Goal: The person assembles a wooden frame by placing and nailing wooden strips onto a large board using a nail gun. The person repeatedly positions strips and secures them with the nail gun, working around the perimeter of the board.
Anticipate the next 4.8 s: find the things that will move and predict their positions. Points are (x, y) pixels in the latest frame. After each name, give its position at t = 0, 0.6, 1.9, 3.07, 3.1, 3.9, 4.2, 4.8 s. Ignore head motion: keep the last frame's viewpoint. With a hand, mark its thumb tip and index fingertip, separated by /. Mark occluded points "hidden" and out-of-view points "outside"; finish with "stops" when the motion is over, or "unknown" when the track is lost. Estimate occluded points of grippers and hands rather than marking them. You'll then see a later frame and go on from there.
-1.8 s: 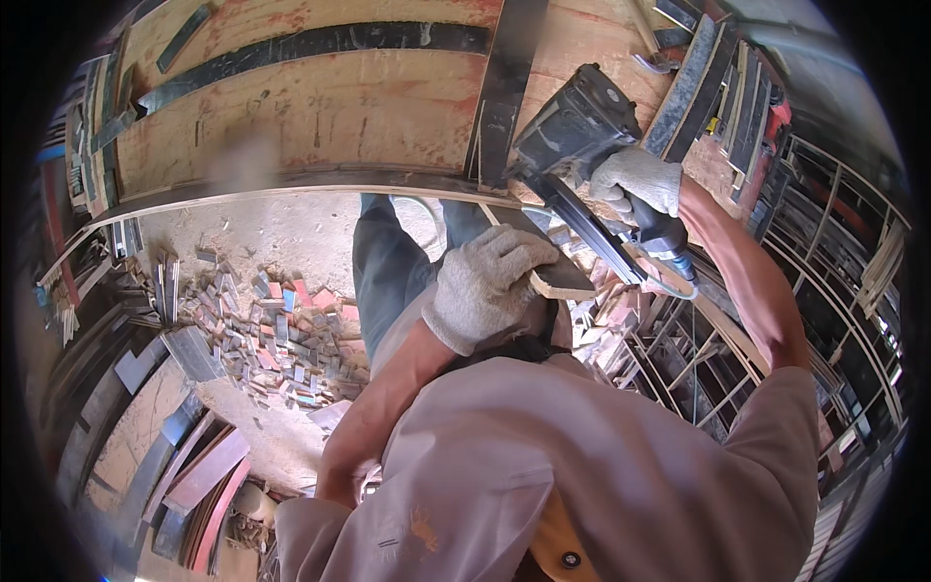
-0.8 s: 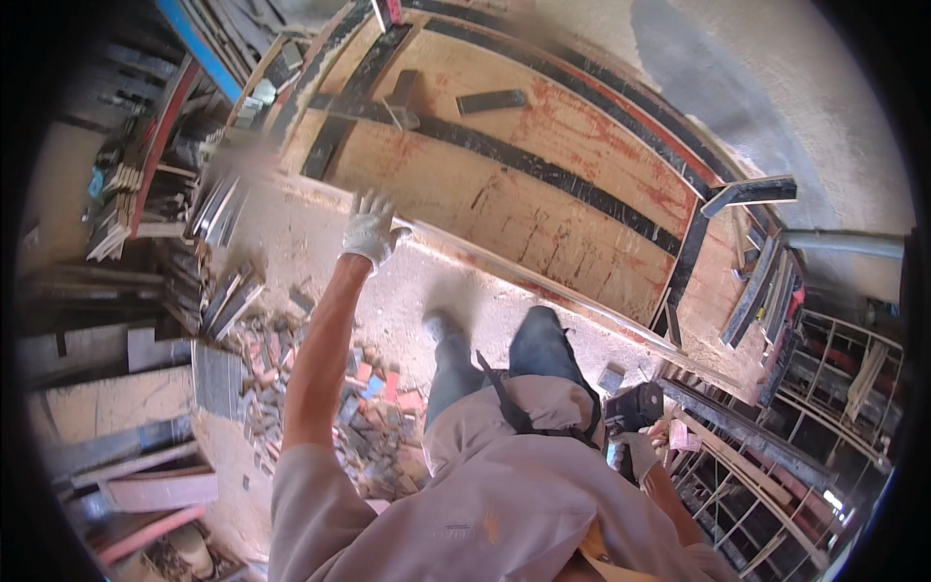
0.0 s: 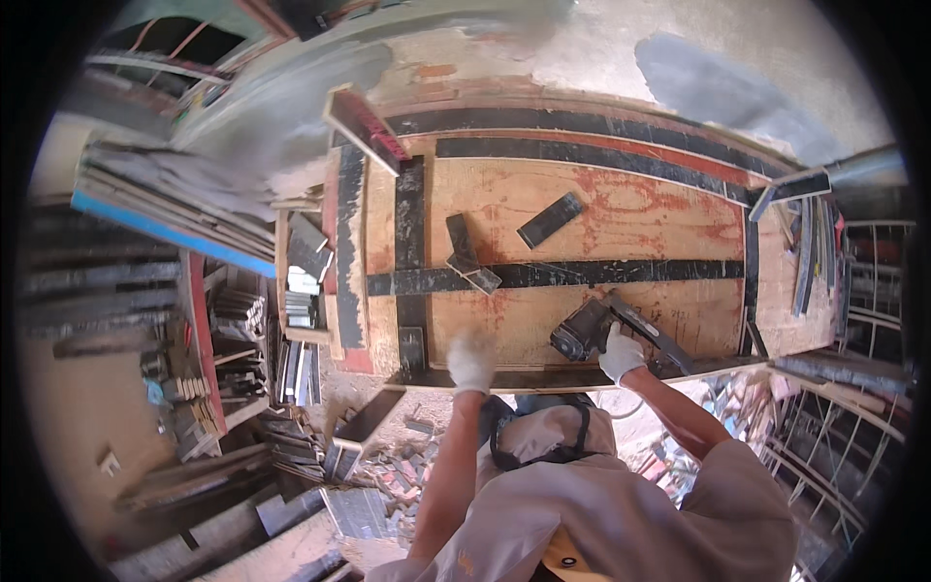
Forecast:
pneumatic nail gun: (604, 332) (586, 327) (586, 327) (586, 327) (586, 327) (586, 327) (608, 347) (575, 258)
short black wooden block: (550, 220) (549, 225) (544, 224) (494, 187) (480, 182) (437, 158) stops
left hand: (492, 335)/(480, 330) (412, 216)/(392, 205) (432, 170)/(403, 160) (427, 163)/(400, 151) (425, 161)/(397, 150) (433, 174)/(398, 157) stops
right hand: (605, 356)/(619, 322) (555, 246)/(544, 224) (472, 181)/(470, 151) (514, 215)/(498, 188) (499, 209)/(483, 183) (477, 191)/(473, 160) (624, 376)/(639, 335) (570, 288)/(574, 288)

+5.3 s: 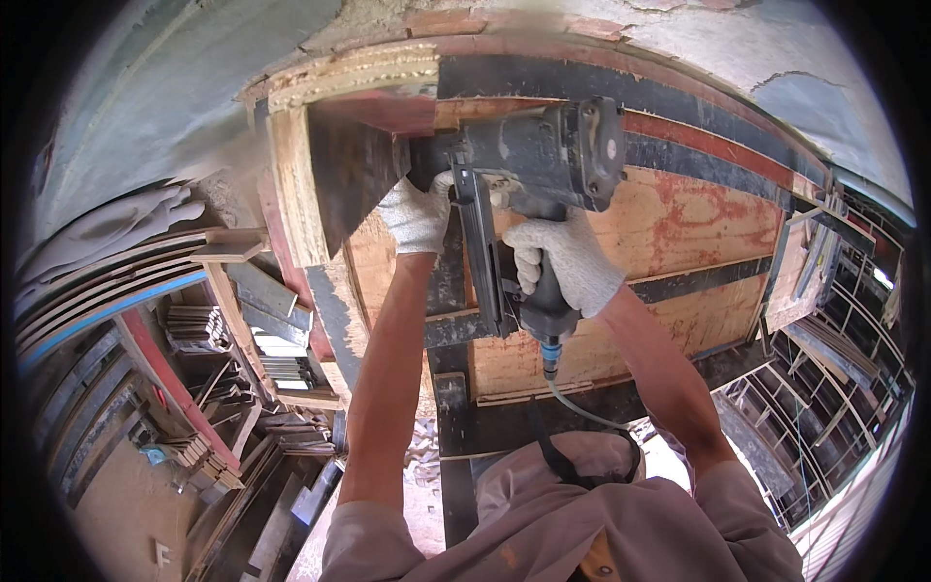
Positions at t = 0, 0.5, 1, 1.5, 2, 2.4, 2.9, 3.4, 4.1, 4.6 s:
pneumatic nail gun: (527, 189) (511, 184) (609, 182) (636, 160) (631, 166) (630, 165) (640, 182) (621, 192) (614, 205) (575, 195)
short black wooden block: (433, 154) (424, 156) (472, 152) (485, 149) (487, 148) (486, 145) (488, 146) (488, 145) (485, 144) (486, 153)
left hand: (453, 171)/(394, 142) (445, 174)/(406, 149) (467, 172)/(395, 140) (464, 167)/(394, 138) (465, 172)/(393, 145) (461, 168)/(386, 145) (456, 168)/(393, 158) (459, 168)/(390, 153) (445, 167)/(383, 151) (438, 186)/(400, 155)
right hand: (509, 233)/(520, 234) (493, 227)/(492, 223) (585, 214)/(592, 217) (616, 184)/(632, 196) (614, 192)/(622, 205) (609, 191)/(620, 204) (622, 221)/(638, 236) (601, 235)/(612, 241) (589, 254)/(597, 257) (550, 240)/(562, 248)

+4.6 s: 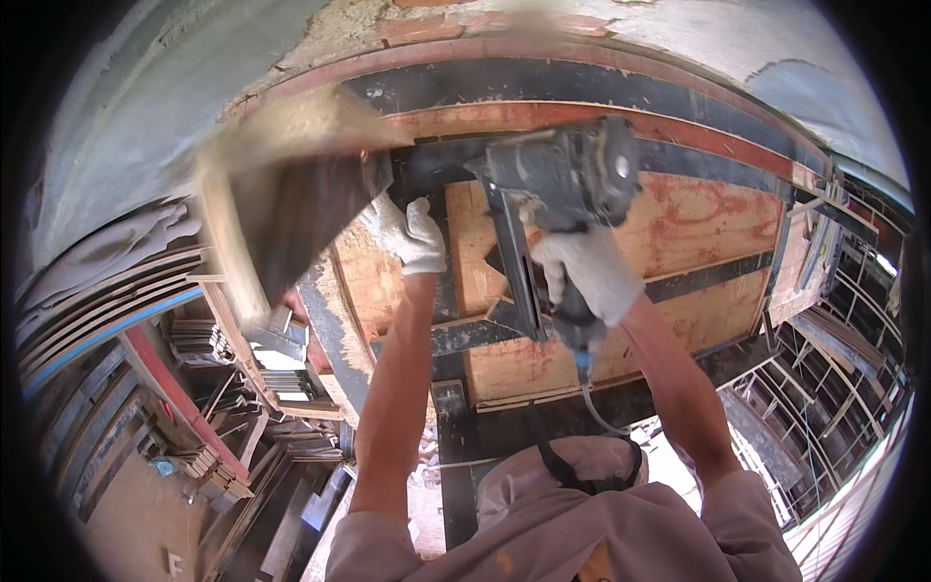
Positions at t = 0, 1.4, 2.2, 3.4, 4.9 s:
pneumatic nail gun: (556, 204) (607, 361) (622, 369) (485, 288) (487, 246)
short dark wooden block: (496, 259) (434, 228) (406, 181) stops
left hand: (423, 197)/(383, 167) (447, 244)/(420, 240) (437, 182)/(400, 190) (421, 175)/(392, 173) (311, 153)/(284, 85)
right hand: (535, 249)/(548, 257) (627, 389)/(630, 374) (624, 389)/(626, 368) (504, 313)/(493, 270) (504, 280)/(491, 216)

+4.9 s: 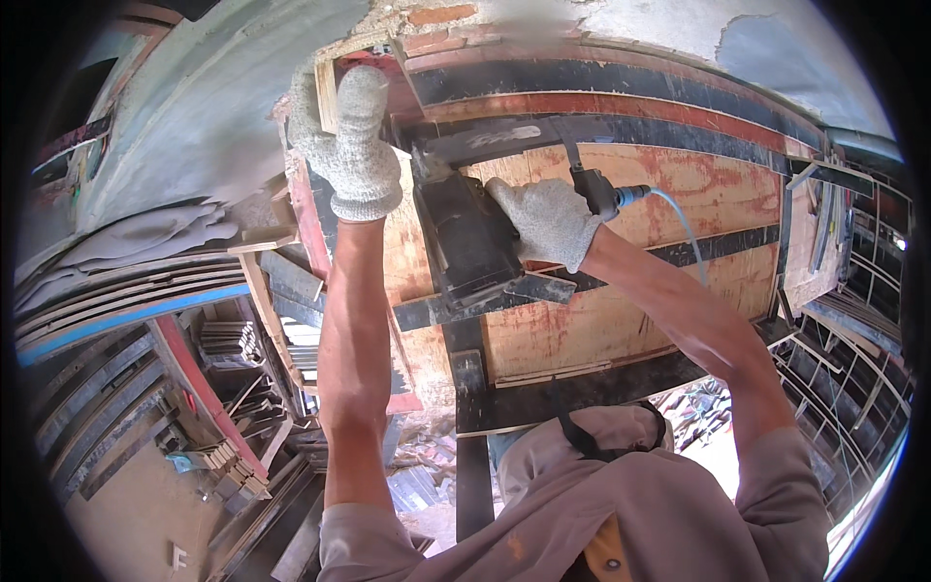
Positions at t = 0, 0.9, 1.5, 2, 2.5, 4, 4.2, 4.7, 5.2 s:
pneumatic nail gun: (495, 211) (611, 317) (639, 375) (588, 338) (510, 340) (513, 370) (506, 375) (506, 375) (523, 394)
small worn gray-black wooden block: (541, 288) (541, 288) (461, 360) (468, 380) (472, 381) (465, 396) stops
left hand: (365, 78)/(347, 54) (486, 223)/(439, 185) (455, 355)/(449, 350) (465, 376)/(459, 374) (470, 378)/(459, 378) (420, 542)/(453, 505) (423, 542)/(469, 520) (422, 540)/(465, 517) (418, 531)/(450, 508)
right hand: (512, 242)/(496, 184) (616, 331)/(613, 279) (636, 401)/(642, 350) (587, 371)/(578, 352) (519, 361)/(535, 372) (539, 392)/(553, 397) (534, 398)/(548, 402) (534, 399)/(537, 398) (546, 409)/(566, 410)

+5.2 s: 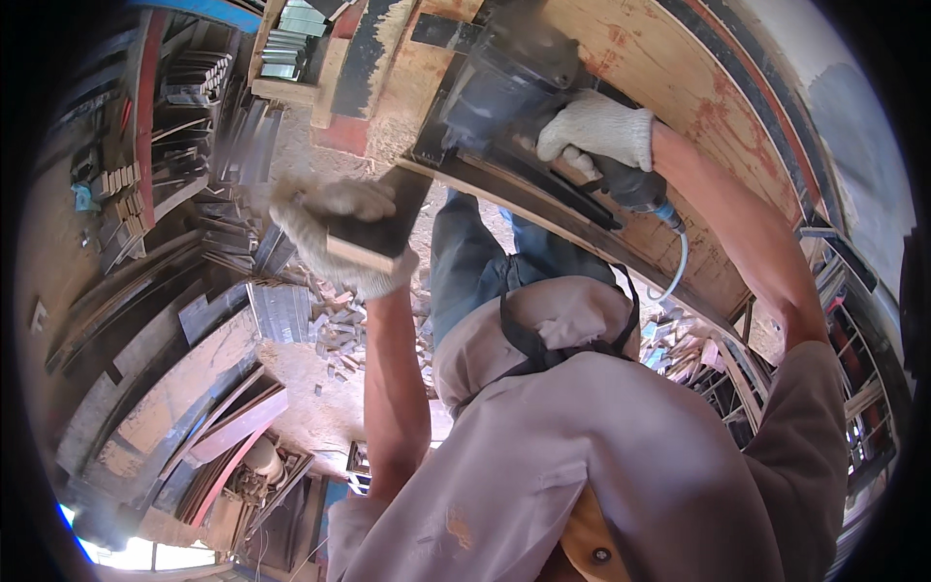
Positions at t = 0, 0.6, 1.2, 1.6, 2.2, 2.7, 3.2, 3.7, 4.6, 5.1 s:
pneumatic nail gun: (531, 113) (631, 387) (572, 369) (552, 363) (540, 395) (566, 413) (652, 410) (764, 323) (779, 317) (779, 317)
left hand: (277, 225)/(347, 207) (339, 157)/(328, 140) (368, 360)/(365, 366) (389, 374)/(389, 368) (391, 322)/(367, 305) (616, 301)/(617, 290) (702, 311)/(705, 290) (707, 315)/(705, 297) (767, 366)/(762, 371) (784, 379)/(771, 374)
right hand: (546, 152)/(569, 167) (609, 384)/(615, 387) (528, 389)/(528, 392) (540, 368)/(541, 369) (519, 393)/(517, 393) (550, 405)/(543, 403) (635, 409)/(630, 408) (757, 330)/(764, 323) (787, 319)/(787, 316) (775, 367)/(771, 367)

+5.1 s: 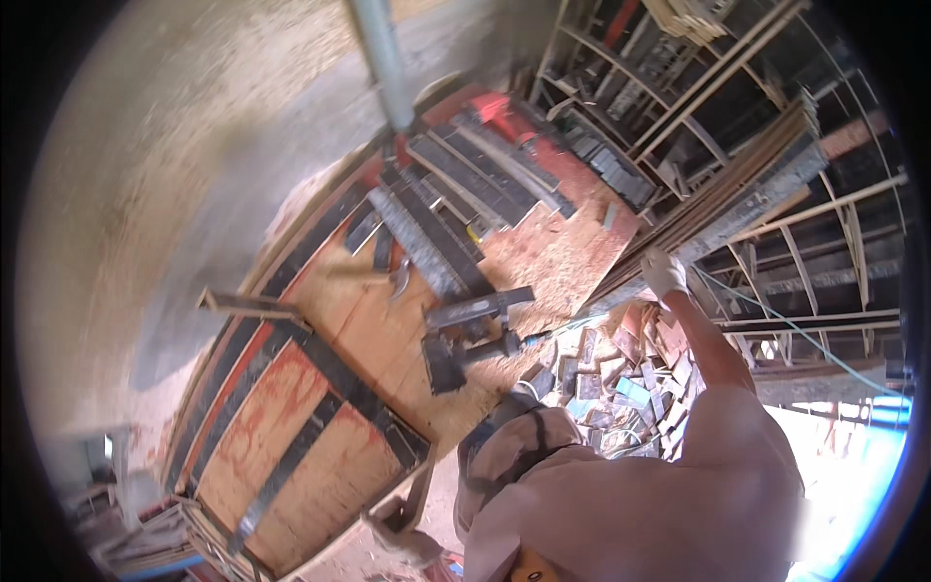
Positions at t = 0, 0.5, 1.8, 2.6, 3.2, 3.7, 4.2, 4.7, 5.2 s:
short black plywood piece: hidden hidden (369, 409) (360, 452) stops
medium-length black wooden strip: (436, 236) (436, 236) (436, 236) (402, 240) (333, 229) (296, 516) (287, 534) stops
long black scuffed wooden strip: (284, 469) (284, 469) (284, 469) (284, 469) (284, 469) (284, 469) (285, 465) (327, 466) (255, 432)
left hand: (358, 521)/(394, 508) (379, 498)/(412, 494) (442, 508)/(436, 502) (417, 501)/(436, 503) (431, 499)/(435, 497) (377, 522)/(377, 505) (325, 529)/(329, 520) (272, 528)/(261, 503) (209, 508)/(204, 502)
right hand: (642, 258)/(646, 261) (413, 358)/(418, 351) (389, 416)/(395, 403) (461, 285)/(479, 260) (430, 248)/(430, 208) (338, 493)/(313, 467) (348, 398)/(330, 379) (357, 451)/(326, 438) (234, 398)/(214, 352)

